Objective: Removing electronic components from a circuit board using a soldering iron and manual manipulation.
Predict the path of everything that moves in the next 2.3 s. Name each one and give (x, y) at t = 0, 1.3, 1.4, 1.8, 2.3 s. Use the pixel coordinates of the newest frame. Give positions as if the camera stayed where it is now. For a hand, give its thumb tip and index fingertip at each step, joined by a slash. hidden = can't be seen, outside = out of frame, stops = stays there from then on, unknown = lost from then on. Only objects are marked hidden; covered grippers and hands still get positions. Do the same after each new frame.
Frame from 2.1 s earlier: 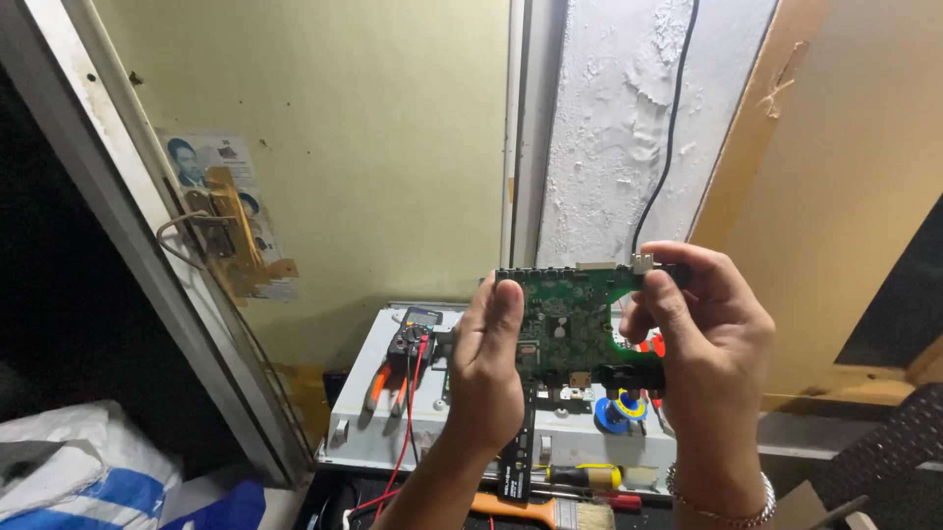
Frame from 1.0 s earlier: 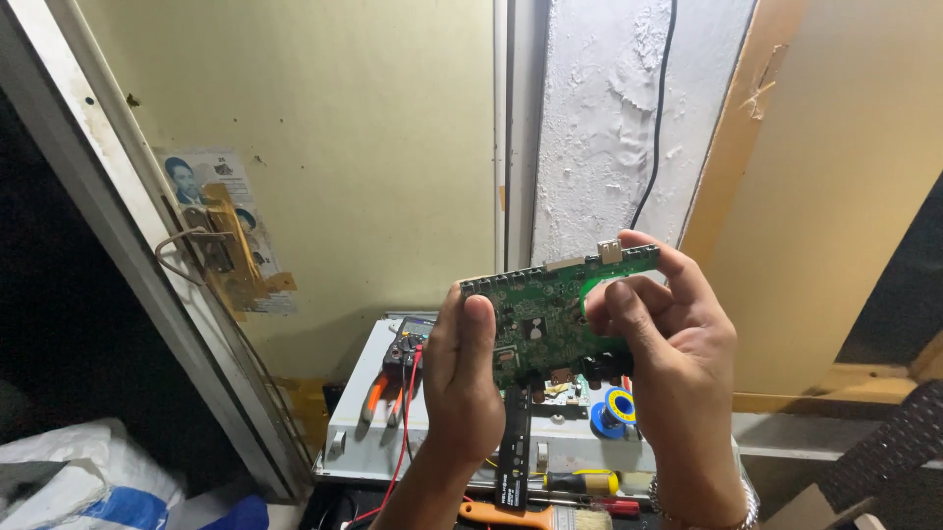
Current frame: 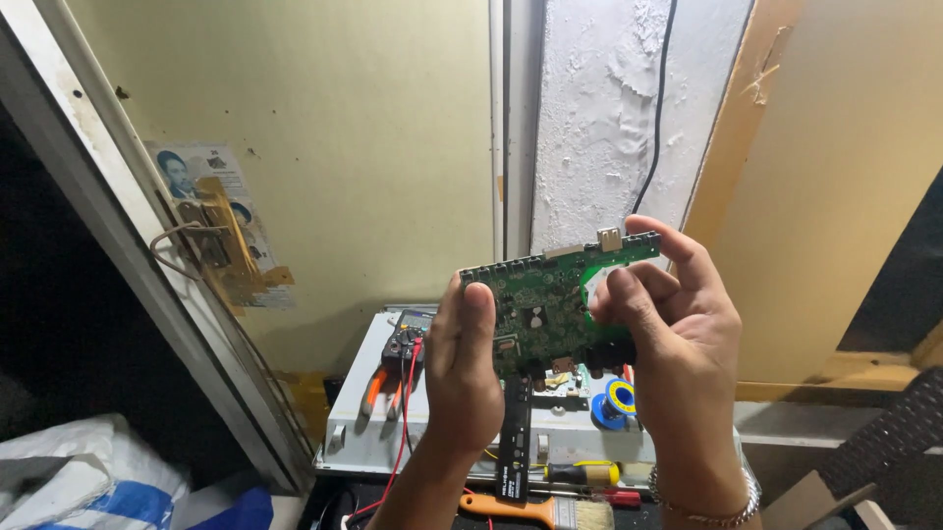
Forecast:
green notched circuit board: (551, 309) (545, 311) (544, 312) (503, 289) outside
black glossy front panel: (514, 442) (514, 442) (514, 442) (514, 442) (512, 422)
left hand: (483, 314)/(460, 281) (476, 302)/(480, 332) (478, 306)/(488, 326) (418, 276)/(415, 327) outside
right hand: (616, 271)/(627, 225) (612, 274)/(633, 232) (611, 276)/(631, 234) (732, 268)/(675, 238) (470, 461)/(512, 386)

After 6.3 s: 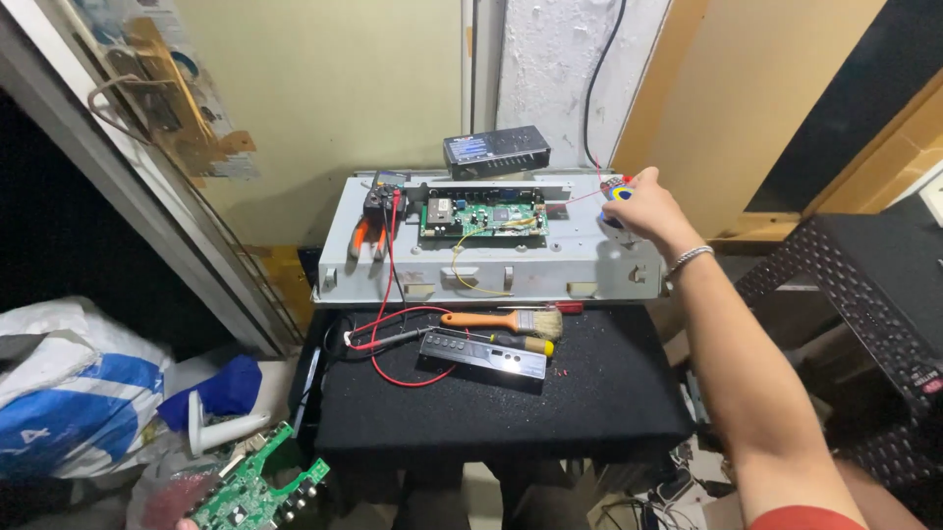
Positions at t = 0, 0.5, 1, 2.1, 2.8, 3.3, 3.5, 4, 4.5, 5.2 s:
green notched circuit board: hidden hidden (313, 475) (425, 391) (417, 387) (419, 383) (420, 381) (415, 380) (408, 379) (420, 379)
blue and yellow solder spool: (619, 202) (656, 290) (600, 364) hidden (578, 369) stops
red utility knife: (614, 184) (609, 284) (552, 326) (514, 330) (528, 323) stops
screwdriver with stars-and-stripes handle: hidden (628, 280) (563, 354) (545, 350) stops
thin red wire: (584, 197) (584, 197) (584, 197) (584, 197) (567, 214) (571, 240) (588, 224) (592, 215) (553, 263) (571, 238)
right hand: (604, 215)/(635, 190) (645, 301)/(635, 271) (600, 381)/(562, 332) (529, 363)/(518, 325) (566, 218)/(557, 211) (577, 246)/(569, 243) (602, 221)/(600, 226) (591, 235)/(581, 221) (500, 319)/(490, 306) (561, 259)/(557, 253)

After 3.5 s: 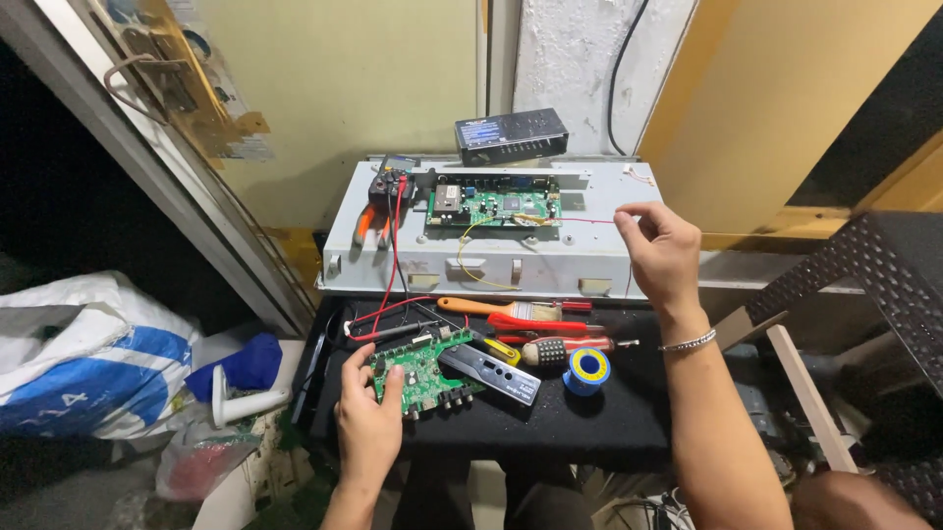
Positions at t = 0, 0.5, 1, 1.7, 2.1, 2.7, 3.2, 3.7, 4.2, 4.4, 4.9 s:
green notched circuit board: (420, 374) (416, 373) (409, 371) (420, 372) (412, 370) (412, 369) (410, 367) (477, 276) (508, 259) (499, 248) (495, 240)
thin red wire: (592, 221) (601, 211) (568, 260) (587, 232) (537, 261) (524, 256) (532, 256) (530, 260) stops
left hand: (395, 371)/(371, 350) (394, 369)/(369, 348) (385, 366)/(363, 346) (385, 362)/(364, 341) (379, 373)/(354, 342) (399, 378)/(360, 341) (378, 374)/(357, 342) (447, 248)/(431, 218) (488, 242)/(494, 234) (462, 242)/(468, 231) (464, 243)/(471, 233)
right hand: (620, 215)/(618, 220) (607, 230)/(596, 214) (508, 314)/(498, 300) (575, 254)/(571, 247) (545, 292)/(545, 292) (551, 282)/(534, 262) (538, 269)/(550, 281) (582, 243)/(548, 233) (568, 237)/(554, 227) (560, 242)/(555, 229) (540, 258)/(537, 240)

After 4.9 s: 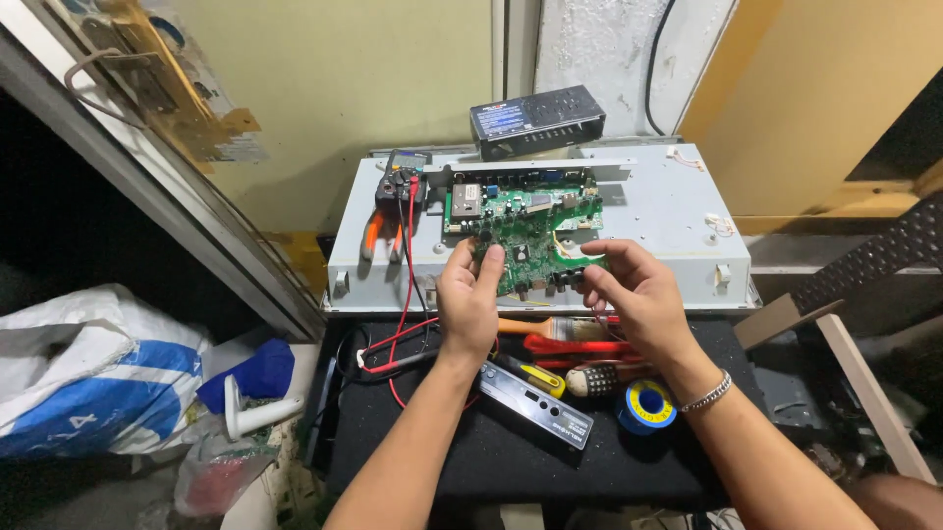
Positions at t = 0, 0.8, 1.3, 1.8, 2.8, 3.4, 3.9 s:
green notched circuit board: (532, 250) (542, 261) (538, 266) (585, 264) (566, 294) (561, 317) (499, 251)
left hand: (495, 255)/(503, 242) (513, 263)/(506, 250) (515, 263)/(508, 242) (527, 275)/(548, 246) (523, 308)/(520, 237) (557, 284)/(533, 236) (451, 238)/(463, 246)
right hand: (589, 270)/(583, 247) (570, 280)/(568, 252) (564, 289)/(566, 260) (602, 265)/(611, 256) (600, 270)/(604, 245) (584, 283)/(587, 258) (615, 258)/(616, 236)

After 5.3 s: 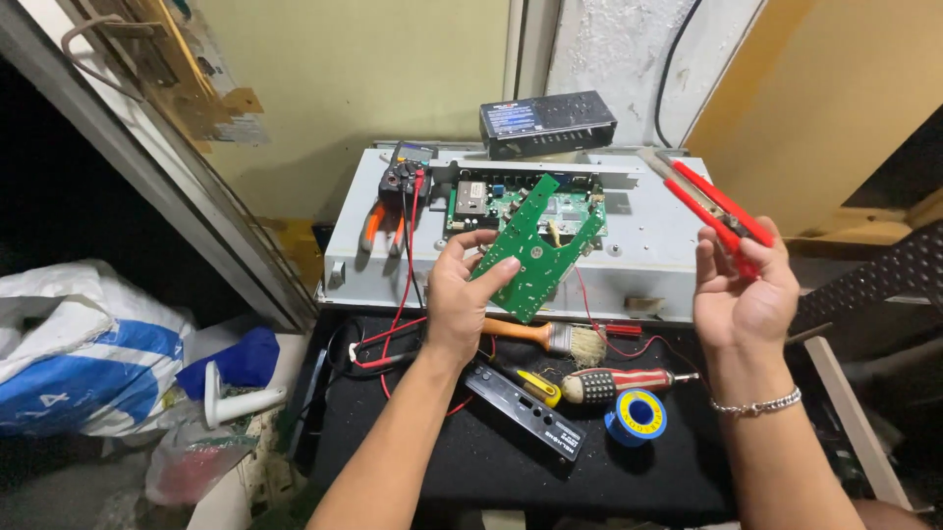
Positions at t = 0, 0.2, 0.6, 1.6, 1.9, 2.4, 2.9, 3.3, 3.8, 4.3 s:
green notched circuit board: (533, 253) (536, 262) (534, 275) (533, 301) stops
red utility knife: (715, 211) (712, 204) (714, 233) (685, 310) (677, 301) (675, 300) (679, 304) stops
left hand: (515, 263)/(496, 235) (519, 263)/(494, 247) (531, 275)/(506, 232) (530, 287)/(508, 248) (531, 288)/(508, 256) (538, 288)/(509, 263) (537, 289)/(510, 264) (537, 288)/(510, 260) (536, 286)/(514, 259) (517, 272)/(512, 255)
right hand: (744, 244)/(761, 224) (733, 233)/(719, 222) (707, 239)/(705, 213) (592, 287)/(574, 278) (584, 285)/(568, 276) (583, 282)/(572, 277) stops

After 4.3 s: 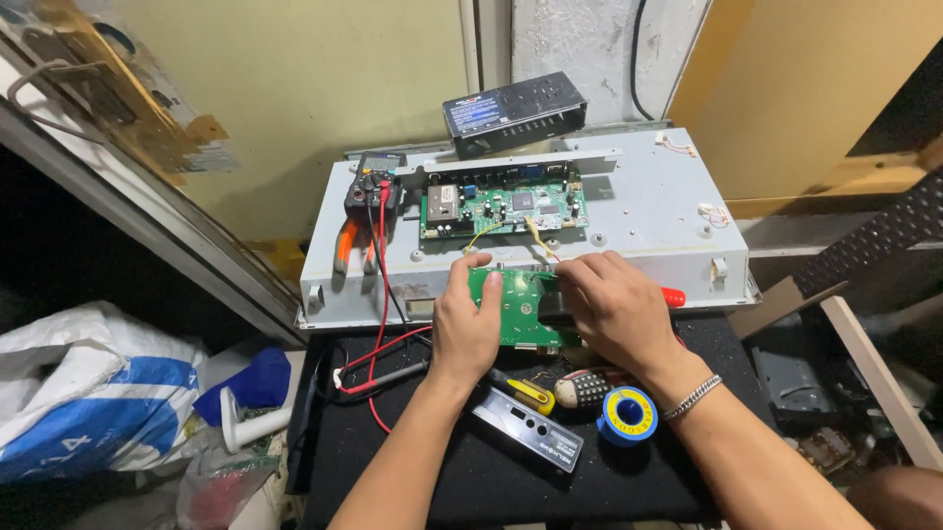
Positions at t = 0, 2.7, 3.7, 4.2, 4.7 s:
green notched circuit board: (519, 308) (534, 344) (529, 333) (523, 305) (528, 306)
red utility knife: (669, 297) (688, 304) (697, 292) (691, 301) (676, 306)
left hand: (493, 277)/(488, 259) (496, 476)/(525, 493) (537, 334)/(515, 299) (520, 275)/(510, 256) (527, 278)/(514, 257)
right hand: (568, 279)/(558, 274) (581, 278)/(578, 269) (593, 254)/(589, 252) (587, 253)/(581, 251) (572, 261)/(565, 256)

